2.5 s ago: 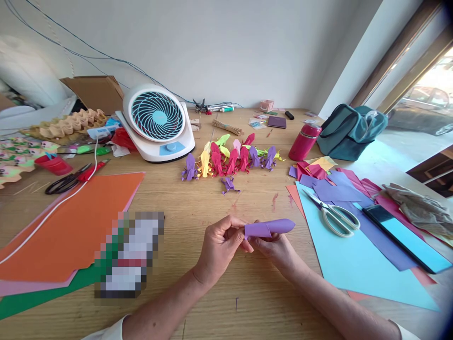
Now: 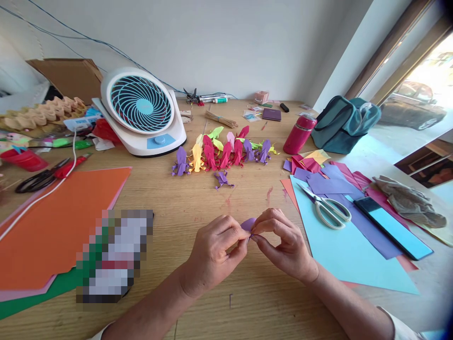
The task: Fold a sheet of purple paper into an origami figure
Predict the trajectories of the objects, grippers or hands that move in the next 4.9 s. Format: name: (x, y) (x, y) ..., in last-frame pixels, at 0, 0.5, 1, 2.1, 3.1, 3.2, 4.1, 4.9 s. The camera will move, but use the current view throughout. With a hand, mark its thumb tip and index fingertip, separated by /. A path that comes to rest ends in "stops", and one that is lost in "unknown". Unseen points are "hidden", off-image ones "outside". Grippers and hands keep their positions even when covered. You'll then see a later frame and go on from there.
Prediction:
folded purple paper: (248, 227) (248, 226) (249, 232) (240, 207) (241, 213) (240, 213) (242, 210) (239, 214)
left hand: (242, 236)/(251, 240) (245, 241)/(251, 244) (239, 218)/(236, 225) (230, 210)/(225, 208) (242, 224)/(236, 227) (242, 223)/(236, 227) (239, 218)/(237, 225) (236, 218)/(231, 229)
right hand: (256, 234)/(254, 236) (256, 236)/(254, 238) (267, 217)/(263, 214) (248, 225)/(248, 233) (253, 221)/(245, 221) (253, 221)/(246, 221) (253, 219)/(247, 222) (252, 222)/(247, 226)

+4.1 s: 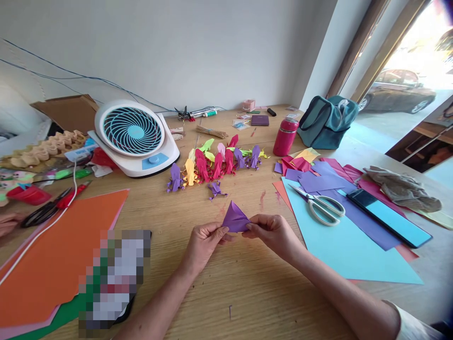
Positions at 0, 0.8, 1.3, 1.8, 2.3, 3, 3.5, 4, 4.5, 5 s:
folded purple paper: (234, 219) (232, 223) (234, 220) (232, 227) (231, 227) (232, 225) (234, 227) stops
left hand: (231, 228)/(232, 234) (229, 227)/(226, 239) (237, 232)/(238, 229) (236, 233)/(236, 234) (234, 231)/(235, 231) (231, 227)/(233, 215) (232, 232)/(229, 215) (234, 233)/(236, 229) (233, 233)/(232, 236) (235, 233)/(234, 234)
right hand: (246, 226)/(241, 230) (245, 229)/(241, 235) (246, 227)/(243, 231) (247, 233)/(242, 238) (246, 231)/(243, 239) (246, 230)/(245, 239) (239, 232)/(237, 232) (241, 231)/(241, 234) (242, 233)/(242, 236) (241, 235)/(242, 238)

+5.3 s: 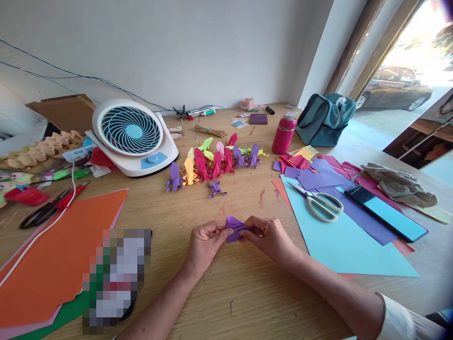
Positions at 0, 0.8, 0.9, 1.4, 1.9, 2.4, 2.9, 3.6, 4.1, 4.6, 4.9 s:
folded purple paper: (234, 229) (235, 228) (235, 230) (234, 230) (233, 230) (233, 232) (232, 234) (232, 236) (237, 223) (249, 239) (251, 244)
left hand: (235, 231)/(232, 233) (232, 230)/(232, 233) (233, 231)/(233, 233) (232, 230)/(232, 233) (231, 229)/(231, 231) (230, 228)/(228, 231) (229, 227)/(227, 232) (223, 223)/(224, 231) (233, 232)/(231, 232) (239, 239)/(234, 247) (240, 241)/(234, 249)
right hand: (240, 232)/(243, 236) (240, 233)/(237, 233) (239, 232)/(236, 234) (238, 230)/(236, 235) (240, 233)/(238, 237) (239, 233)/(238, 239) (238, 234)/(239, 243) (237, 237)/(239, 245) (240, 226)/(239, 233) (236, 237)/(245, 237) (237, 236)/(250, 237)

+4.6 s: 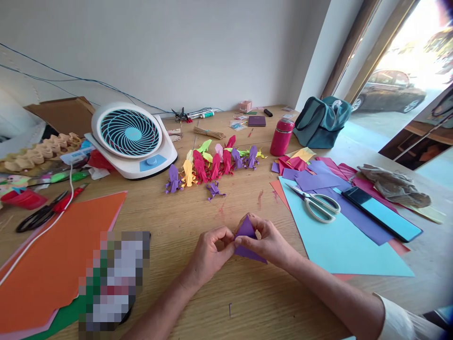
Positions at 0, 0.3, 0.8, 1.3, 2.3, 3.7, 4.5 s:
folded purple paper: (248, 241) (250, 245) (248, 250) (247, 259) (244, 262) (237, 231) (235, 218)
left hand: (238, 240)/(233, 249) (238, 243)/(233, 251) (237, 246)/(229, 251) (237, 245)/(228, 254) (236, 244)/(224, 254) (221, 223)/(223, 235) (235, 232)/(229, 242)
right hand: (235, 239)/(244, 239) (236, 238)/(249, 239) (247, 221)/(249, 221) (234, 242)/(242, 241) (239, 236)/(248, 244) (240, 238)/(234, 245) (235, 244)/(238, 256)

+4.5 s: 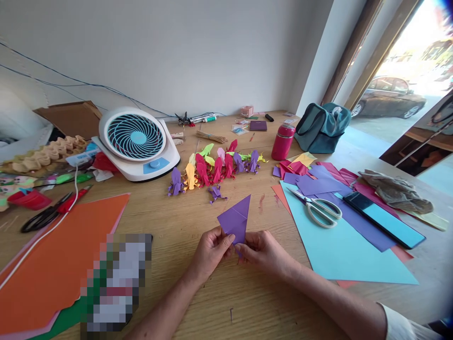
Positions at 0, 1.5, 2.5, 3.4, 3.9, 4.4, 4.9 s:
folded purple paper: (236, 221) (233, 215) (235, 217) (233, 215) (246, 218) (249, 228) (249, 229)
left hand: (237, 235)/(230, 245) (243, 241)/(236, 248) (244, 241)/(237, 247) (239, 241)/(233, 248) (229, 234)/(229, 240) stops
right hand: (236, 247)/(239, 260) (239, 230)/(246, 237) (239, 229)/(245, 236) (241, 230)/(242, 234) (254, 216)/(254, 217) (253, 219)/(256, 228) (253, 219)/(256, 228)

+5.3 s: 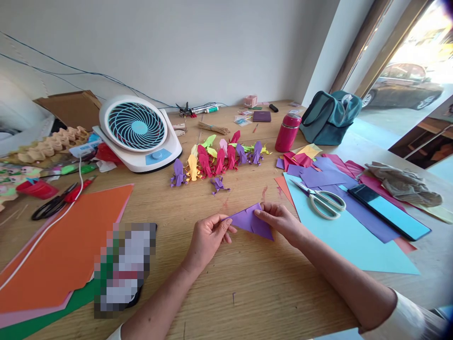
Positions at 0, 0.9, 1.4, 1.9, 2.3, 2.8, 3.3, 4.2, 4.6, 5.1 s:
folded purple paper: (252, 221) (254, 224) (255, 222) (255, 223) (254, 226) (255, 229) (251, 226) (249, 228) (249, 231) (246, 234)
left hand: (233, 220)/(233, 227) (235, 227)/(240, 229) (234, 225)/(233, 229) (235, 224)/(235, 230) (235, 226)/(237, 231) (238, 228)/(238, 234) (230, 222)/(229, 229) (231, 221)/(226, 230) (230, 221)/(227, 230) (223, 228)/(224, 233)
right hand: (255, 211)/(258, 221) (249, 220)/(252, 223) (251, 220)/(254, 223) (249, 221)/(251, 226) (247, 224)/(247, 229) (244, 228)/(247, 232) (251, 219)/(247, 220) (253, 211)/(256, 225) (250, 215)/(252, 219) (256, 228)/(248, 230)

